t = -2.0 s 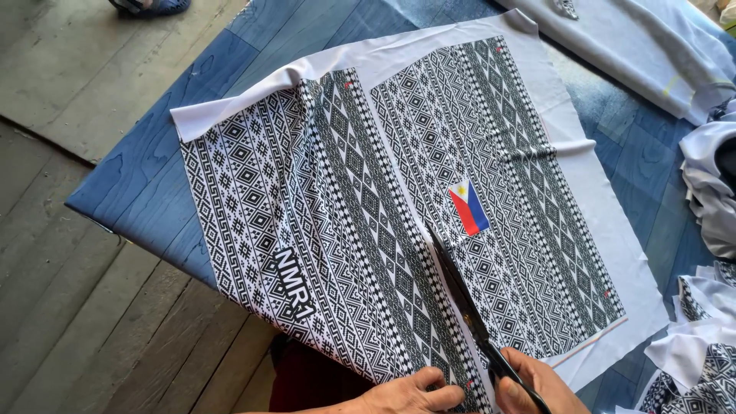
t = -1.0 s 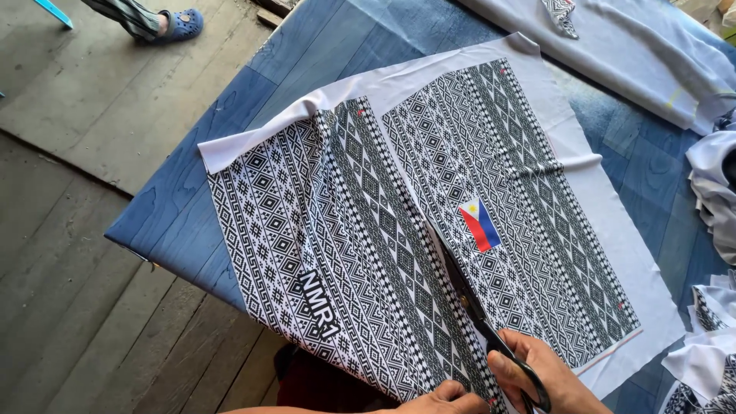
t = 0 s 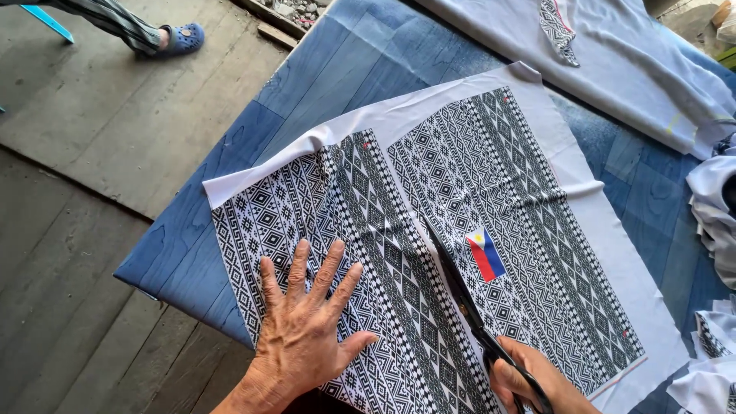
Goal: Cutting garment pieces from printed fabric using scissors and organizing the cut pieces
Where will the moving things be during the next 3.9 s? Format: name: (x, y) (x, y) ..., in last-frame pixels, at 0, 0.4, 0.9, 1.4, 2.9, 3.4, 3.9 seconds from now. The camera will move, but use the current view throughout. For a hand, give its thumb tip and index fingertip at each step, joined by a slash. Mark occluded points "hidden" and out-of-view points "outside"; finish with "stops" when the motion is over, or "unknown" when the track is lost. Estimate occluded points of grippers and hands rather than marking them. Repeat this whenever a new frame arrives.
black-handled tailor scissors: (474, 320) (472, 315) (462, 295) (457, 284) (431, 230) (425, 227) (413, 205)
right hand: (493, 363)/(494, 380) (489, 355)/(487, 368) (479, 338)/(475, 349) (475, 316)/(483, 341) (451, 269)/(463, 293) (443, 269)/(457, 287) (431, 235)/(436, 262)

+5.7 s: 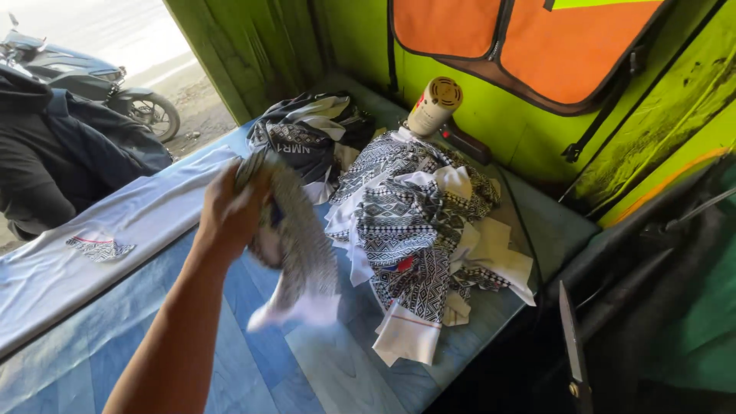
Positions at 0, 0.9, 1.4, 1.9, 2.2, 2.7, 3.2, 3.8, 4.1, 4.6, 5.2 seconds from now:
black-handled tailor scissors: hidden hidden (369, 343) (381, 312) (378, 316) (369, 319) (359, 314) stops
black-and-white patterned fabric with flag print: (287, 236) (396, 196) stops
folded stack of white garment panels: (103, 247) (103, 247) (103, 247) (103, 247) (101, 258) (74, 327) (82, 393) (83, 398) outside outside outside
left hand: (263, 173)/(262, 184) (156, 382)/(146, 358) outside/(70, 401) (97, 301)/(104, 279) (96, 291)/(105, 285) (65, 395)/(80, 378) outside outside outside outside outside/(295, 412)

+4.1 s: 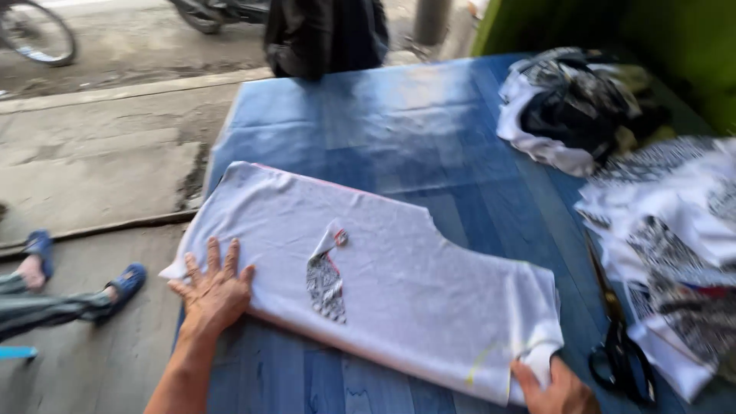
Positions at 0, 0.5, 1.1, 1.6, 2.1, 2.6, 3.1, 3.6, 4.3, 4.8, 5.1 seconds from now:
folded stack of white garment panels: (362, 282) (378, 283) (406, 304) (405, 306) (390, 301) (378, 293) (374, 289) (375, 286) (364, 284) stops
left hand: (251, 264)/(234, 240) (480, 369)/(484, 324) (576, 407)/(557, 353) (540, 379)/(533, 379) (514, 354)/(520, 355) (504, 338)/(502, 335) (507, 341)/(502, 338) (498, 340)/(492, 336) (497, 342)/(490, 339) (499, 340)/(494, 345) (500, 340)/(496, 347)
right hand: (513, 365)/(538, 375) (600, 387)/(612, 374) (617, 360)/(634, 330) (581, 404)/(574, 391) outside/(559, 399) (532, 377)/(528, 363) (508, 370)/(522, 355) (537, 359)/(540, 354) (516, 349)/(518, 351) (505, 371)/(518, 356) (511, 357)/(518, 363)

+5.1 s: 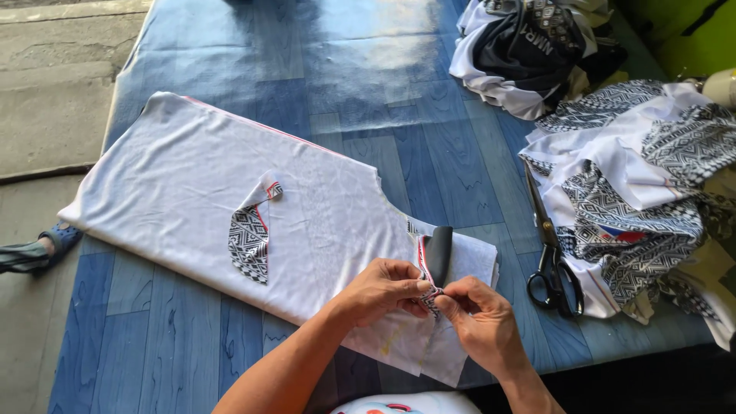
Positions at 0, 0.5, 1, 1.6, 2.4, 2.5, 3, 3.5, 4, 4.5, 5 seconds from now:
left hand: (428, 283)/(425, 291) (431, 290)/(420, 291) (429, 286)/(423, 292) (429, 288)/(421, 289) (428, 289)/(428, 297) (429, 290)/(428, 297) (435, 290)/(423, 295) (435, 289)/(431, 299) (435, 289)/(431, 298) (455, 323)/(454, 322) (136, 202)/(86, 185)
right hand: (438, 300)/(444, 306) (442, 295)/(448, 307) (436, 297)/(442, 305) (473, 304)/(482, 294) (427, 306)/(441, 307) (434, 300)/(442, 309) (438, 300)/(442, 309) (433, 306)/(445, 308) (436, 302)/(441, 307) (470, 309)/(481, 278) (420, 284)/(429, 252)

